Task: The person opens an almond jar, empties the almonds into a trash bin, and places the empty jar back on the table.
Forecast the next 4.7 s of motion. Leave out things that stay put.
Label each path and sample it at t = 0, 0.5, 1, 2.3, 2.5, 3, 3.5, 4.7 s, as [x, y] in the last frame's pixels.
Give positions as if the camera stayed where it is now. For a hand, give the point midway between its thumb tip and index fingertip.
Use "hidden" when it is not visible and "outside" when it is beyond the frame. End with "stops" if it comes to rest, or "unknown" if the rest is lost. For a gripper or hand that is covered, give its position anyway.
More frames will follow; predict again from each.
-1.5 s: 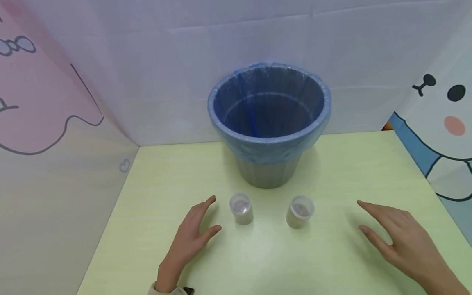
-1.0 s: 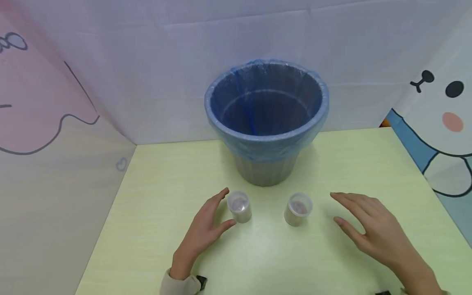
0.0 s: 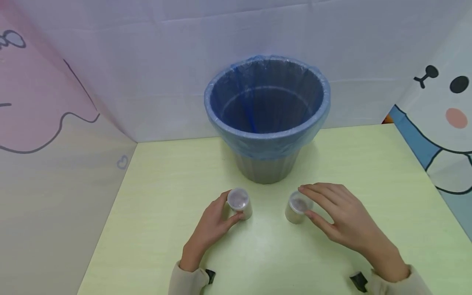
clear plastic almond jar: [240, 205] [239, 203] [239, 203] [254, 211] [255, 211] [254, 211] [251, 216] [251, 231]
translucent round jar lid: [238, 198] [239, 196] [245, 198] [269, 206] [271, 206] [270, 207] [269, 211] [268, 232]
left hand: [238, 205] [238, 202] [243, 204] [262, 211] [263, 210] [259, 210] [257, 216] [265, 233]
right hand: [302, 201] [289, 203] [274, 205] [266, 203] [265, 203] [263, 205] [258, 210] [260, 234]

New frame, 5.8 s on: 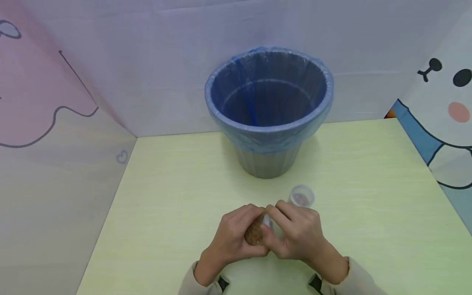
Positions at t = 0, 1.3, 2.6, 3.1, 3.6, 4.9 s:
clear plastic almond jar: [256, 232] [255, 229] [253, 221] stops

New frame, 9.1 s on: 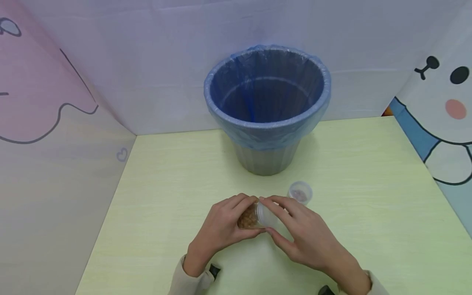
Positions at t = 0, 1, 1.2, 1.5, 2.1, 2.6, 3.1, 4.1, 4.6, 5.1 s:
clear plastic almond jar: [251, 216] [252, 215] [252, 215] [251, 215] [246, 215] [235, 212] [226, 210] [221, 200] [217, 183] [208, 158]
translucent round jar lid: [267, 215] [269, 214] [270, 213] [269, 213] [261, 209] [259, 210] [252, 213] [249, 225] stops
left hand: [260, 217] [262, 217] [262, 217] [261, 217] [256, 216] [242, 213] [234, 210] [228, 200] [224, 183] [217, 160]
right hand: [262, 215] [261, 215] [262, 213] [262, 214] [263, 213] [256, 213] [248, 215] [248, 227] [251, 222] [264, 209]

